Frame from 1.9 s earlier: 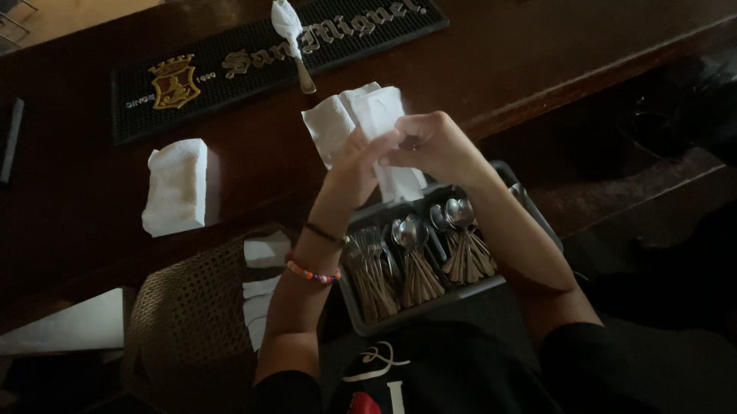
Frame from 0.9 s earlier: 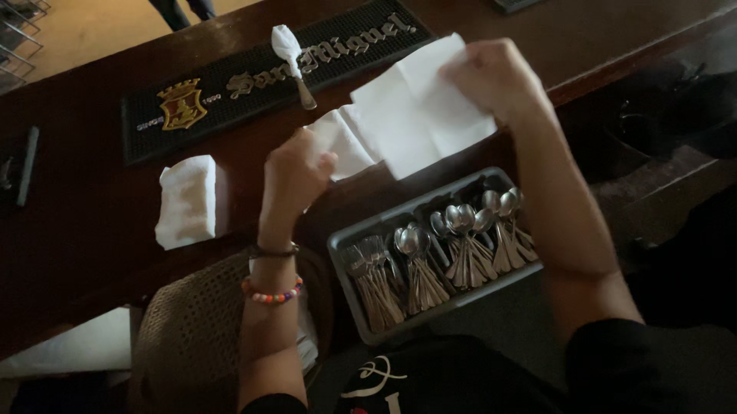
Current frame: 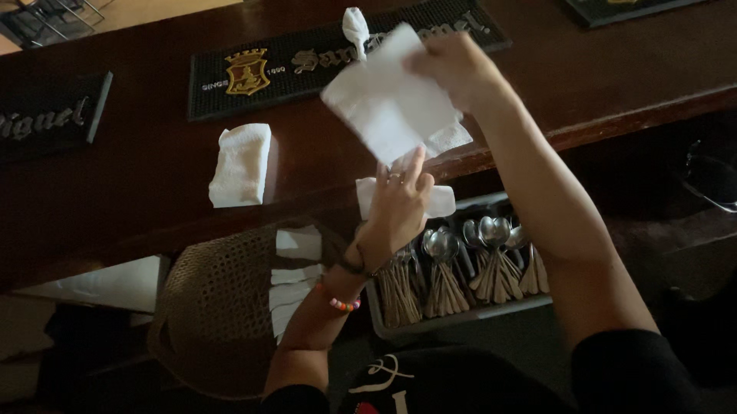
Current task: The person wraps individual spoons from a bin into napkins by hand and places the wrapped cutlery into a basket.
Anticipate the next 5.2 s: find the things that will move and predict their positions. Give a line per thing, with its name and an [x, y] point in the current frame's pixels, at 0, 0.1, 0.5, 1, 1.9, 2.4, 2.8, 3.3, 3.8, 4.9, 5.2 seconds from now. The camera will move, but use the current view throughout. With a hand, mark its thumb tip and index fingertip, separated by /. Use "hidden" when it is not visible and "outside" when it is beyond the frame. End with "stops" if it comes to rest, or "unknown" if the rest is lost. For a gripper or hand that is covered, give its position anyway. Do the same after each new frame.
white paper napkin: [389, 94] [403, 110] [428, 122] [421, 126] [416, 131] [416, 131] [416, 131] hidden hidden hidden hidden
white paper napkin: [405, 199] [405, 202] [398, 210] [374, 213] [363, 206] [386, 215] [387, 196] [443, 128] [414, 104] [444, 91] [403, 81]
left hand: [419, 195]/[419, 184] [417, 190]/[414, 192] [407, 208]/[411, 198] [392, 202]/[390, 199] [378, 218]/[360, 166] [382, 203]/[356, 166] [370, 195]/[351, 168] [373, 151]/[354, 126] [384, 155]/[381, 151] [383, 156]/[380, 139] [383, 155]/[381, 137]
right hand: [408, 62]/[410, 62] [418, 85]/[422, 86] [444, 100]/[447, 102] [446, 102]/[450, 103] [386, 256]/[367, 215] [403, 211]/[394, 212] [412, 186]/[408, 185] [482, 120]/[488, 75] [411, 66]/[404, 36] [464, 70]/[463, 72] [405, 55]/[402, 58]

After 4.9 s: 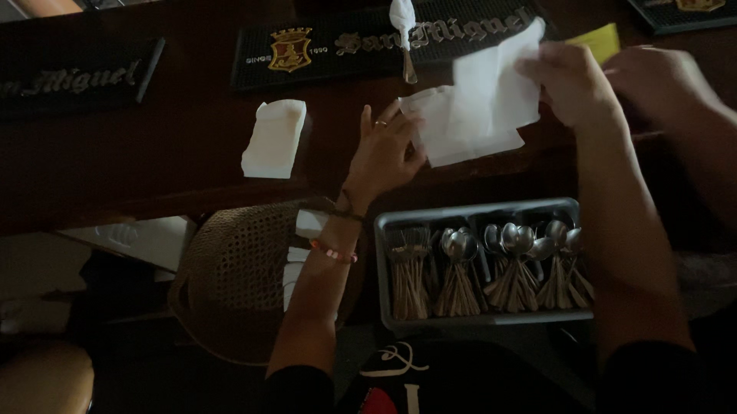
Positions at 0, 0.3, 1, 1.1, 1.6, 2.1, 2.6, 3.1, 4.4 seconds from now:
white paper napkin: [495, 86] [458, 70] [476, 116] [480, 119] [483, 121] [476, 162] stops
left hand: [423, 146]/[422, 129] [423, 145]/[423, 127] [424, 149]/[424, 138] [424, 150]/[425, 138] [423, 150]/[430, 141] [322, 212]/[305, 197] [353, 273]/[349, 270] [401, 262]/[396, 263] [411, 235]/[402, 226]
right hand: [519, 66]/[517, 69] [463, 43]/[458, 47] [512, 103]/[515, 107] [516, 107]/[522, 109] [517, 114]/[526, 108] unknown

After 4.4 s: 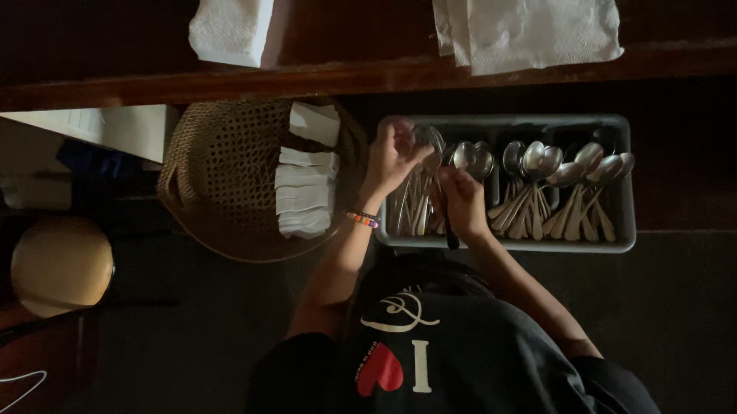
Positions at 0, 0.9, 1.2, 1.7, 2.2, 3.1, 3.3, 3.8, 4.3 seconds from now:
white paper napkin: [541, 32] [541, 32] [541, 32] outside outside [512, 162] [499, 167] [464, 180] [458, 187]
metal spoon and fork pair: [440, 184] [507, 51] outside outside outside [474, 213] [470, 213] [458, 219] [460, 215]
left hand: [427, 145]/[417, 134] outside outside outside outside [498, 138]/[502, 126] [483, 145]/[483, 134] [466, 169]/[470, 159] [470, 173]/[478, 165]

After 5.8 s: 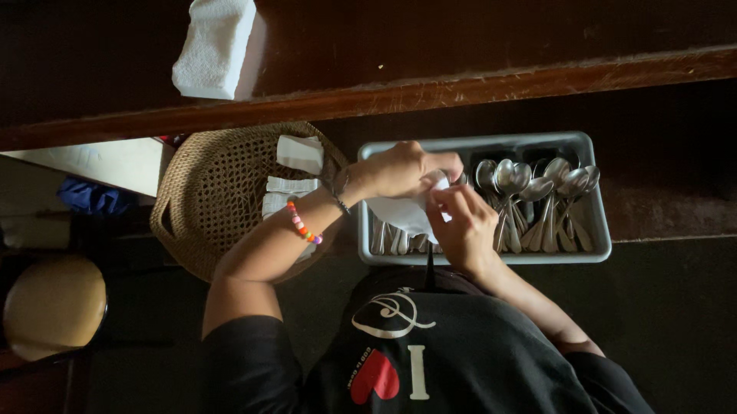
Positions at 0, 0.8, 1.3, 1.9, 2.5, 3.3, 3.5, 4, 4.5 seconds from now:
white paper napkin: [415, 210] [416, 206] [421, 207] [421, 216] [435, 219] [446, 216] [440, 223] [429, 225] [427, 218]
left hand: [440, 183]/[449, 176] [437, 193]/[463, 153] [444, 186]/[466, 150] [422, 182]/[419, 186] [430, 192]/[422, 187] [463, 242]/[450, 211] [432, 199]/[426, 185] [435, 206]/[427, 193] [433, 199]/[431, 196]
right hand: [436, 197]/[440, 201] [447, 187]/[450, 189] [428, 199]/[453, 187] [443, 185]/[445, 181] [440, 186]/[454, 175] [449, 194]/[453, 178] [447, 196]/[449, 183] [447, 209]/[456, 192] [446, 223]/[440, 205]

